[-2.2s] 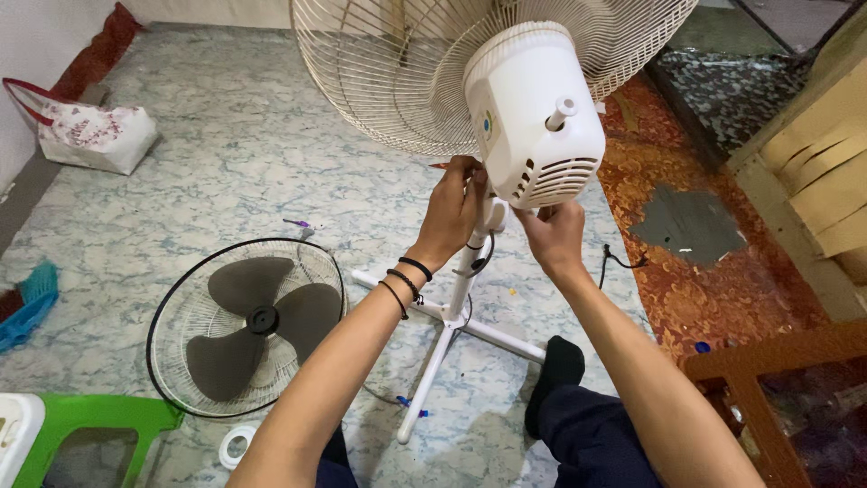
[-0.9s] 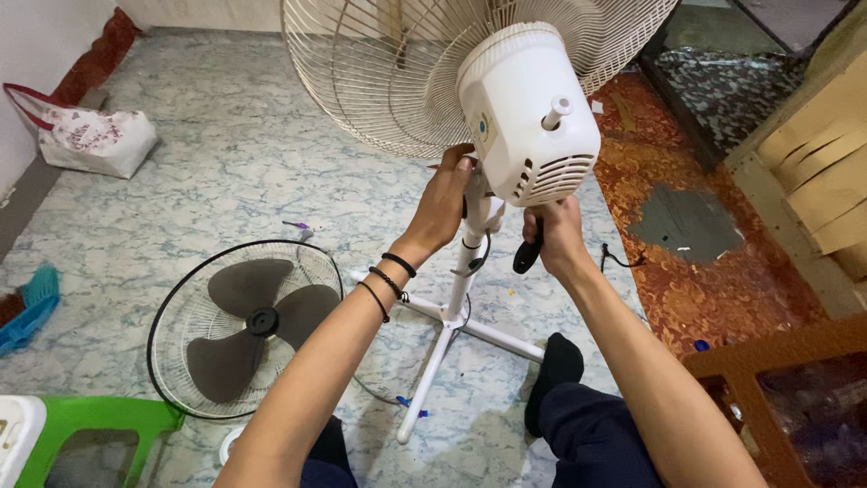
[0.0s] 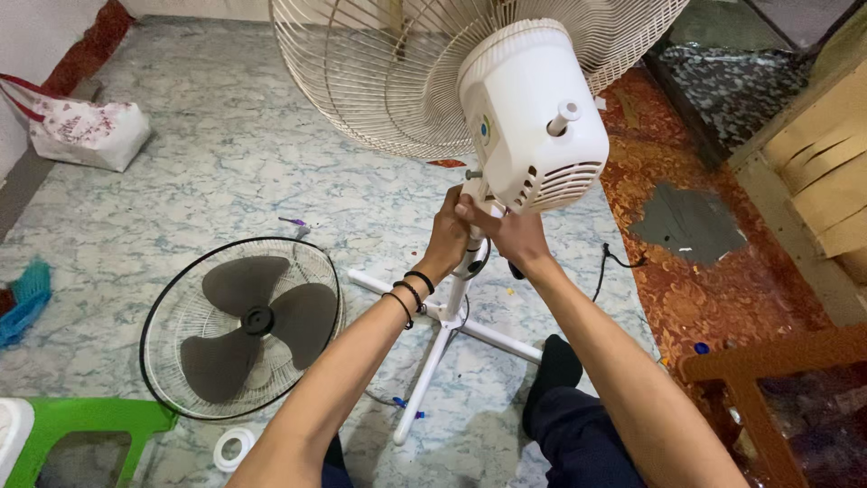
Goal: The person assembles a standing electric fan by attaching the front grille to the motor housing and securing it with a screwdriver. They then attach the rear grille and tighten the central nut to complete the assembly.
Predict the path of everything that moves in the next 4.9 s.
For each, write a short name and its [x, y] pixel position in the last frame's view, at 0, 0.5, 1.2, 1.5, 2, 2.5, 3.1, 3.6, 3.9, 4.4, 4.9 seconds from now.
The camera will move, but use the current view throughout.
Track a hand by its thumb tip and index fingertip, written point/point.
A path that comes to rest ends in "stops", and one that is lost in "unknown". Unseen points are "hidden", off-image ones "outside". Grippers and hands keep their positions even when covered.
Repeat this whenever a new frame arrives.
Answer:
white fan head with rear grille: [518, 88] [534, 88] [519, 83] [517, 77] [521, 73] [526, 68] [523, 53] [521, 55] [496, 44] [435, 44] [418, 109]
black-handled screwdriver: [516, 268] [519, 267] hidden hidden hidden hidden [523, 233] [509, 241] [501, 250] [485, 264] hidden
left hand: [462, 212]/[472, 185] [467, 193]/[476, 183] [452, 187]/[476, 186] [454, 190]/[474, 184] [455, 182]/[481, 183] [456, 178]/[483, 181] [450, 163]/[471, 164] [438, 156]/[454, 150] [425, 169]/[447, 170] [399, 202]/[419, 199] [390, 261]/[392, 241]
right hand: [460, 209]/[472, 196] [467, 198]/[480, 183] [451, 194]/[471, 188] [457, 193]/[473, 177] [458, 190]/[474, 180] [458, 188]/[476, 180] [458, 166]/[470, 137] [445, 165]/[457, 142] [431, 175]/[458, 147] [410, 206]/[437, 197] [403, 226]/[412, 211]

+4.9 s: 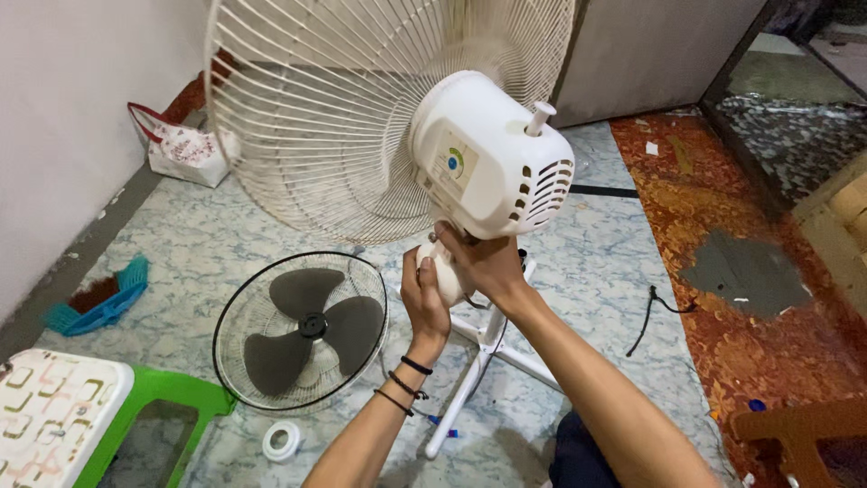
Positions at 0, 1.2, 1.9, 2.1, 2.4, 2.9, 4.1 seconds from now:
white fan head with rear grille: [458, 136] [417, 99] [608, 66] [651, 74] [713, 100] [671, 198] [480, 212]
black-handled screwdriver: hidden hidden [561, 189] [583, 203] hidden hidden hidden
left hand: [425, 260]/[429, 245] [421, 225]/[402, 211] [529, 156]/[516, 140] [554, 164]/[540, 150] [588, 208]/[567, 193] [556, 332]/[540, 308] [449, 320]/[441, 313]
right hand: [437, 230]/[447, 220] [422, 178]/[425, 158] [557, 118]/[572, 105] [591, 126]/[614, 114] [635, 158]/[656, 142] [610, 265]/[617, 254] [464, 298]/[463, 300]

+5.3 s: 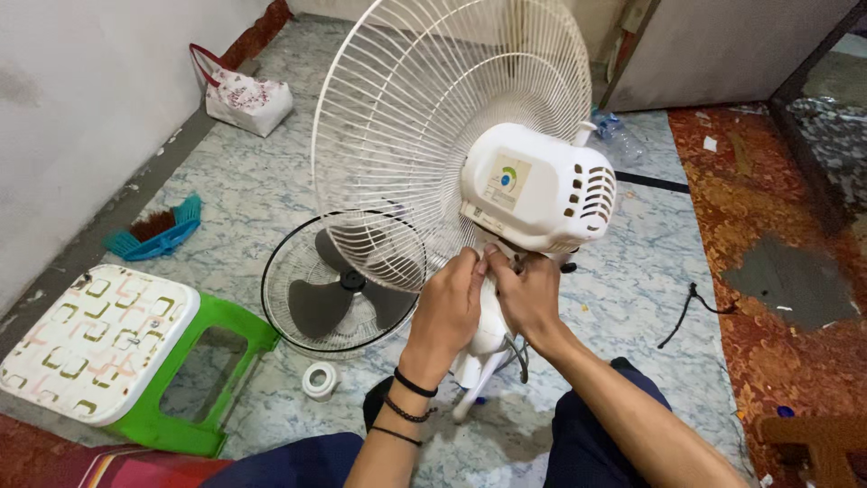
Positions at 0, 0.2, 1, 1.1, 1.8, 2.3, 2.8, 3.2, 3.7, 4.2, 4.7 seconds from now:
white fan head with rear grille: [501, 176] [491, 188] [450, 254] [454, 262] [455, 289] [452, 294] [465, 298] [473, 303] stops
left hand: [484, 263]/[475, 270] [477, 264]/[471, 281] [441, 321]/[440, 300] [443, 326]/[442, 306] [451, 338]/[447, 336] [456, 334]/[446, 348] [462, 343]/[458, 345] [470, 341]/[461, 358] [471, 348]/[467, 343] [470, 339]/[463, 353] [467, 347]/[469, 343]
right hand: [491, 248]/[495, 248] [487, 257]/[487, 261] [450, 307]/[444, 305] [452, 313]/[448, 306] [457, 333]/[452, 333] [459, 340]/[458, 350] [468, 341]/[461, 341] [476, 348]/[468, 352] [476, 341]/[468, 343] [474, 345]/[469, 351] [476, 339]/[469, 341]

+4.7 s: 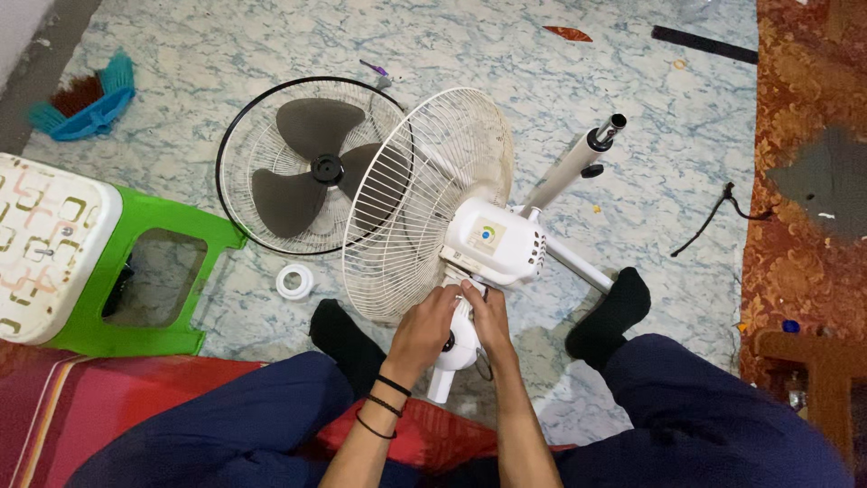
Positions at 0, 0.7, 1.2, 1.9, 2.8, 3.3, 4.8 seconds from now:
left hand: [454, 303]/[457, 295] [455, 300]/[449, 297] [461, 289]/[448, 311] [460, 289]/[444, 310] [462, 294]/[450, 297] [459, 292]/[449, 291] [462, 291]/[444, 292]
right hand: [466, 283]/[458, 280] [474, 282]/[461, 293] [471, 282]/[468, 308] [471, 281]/[469, 307] [470, 280]/[467, 306] stops

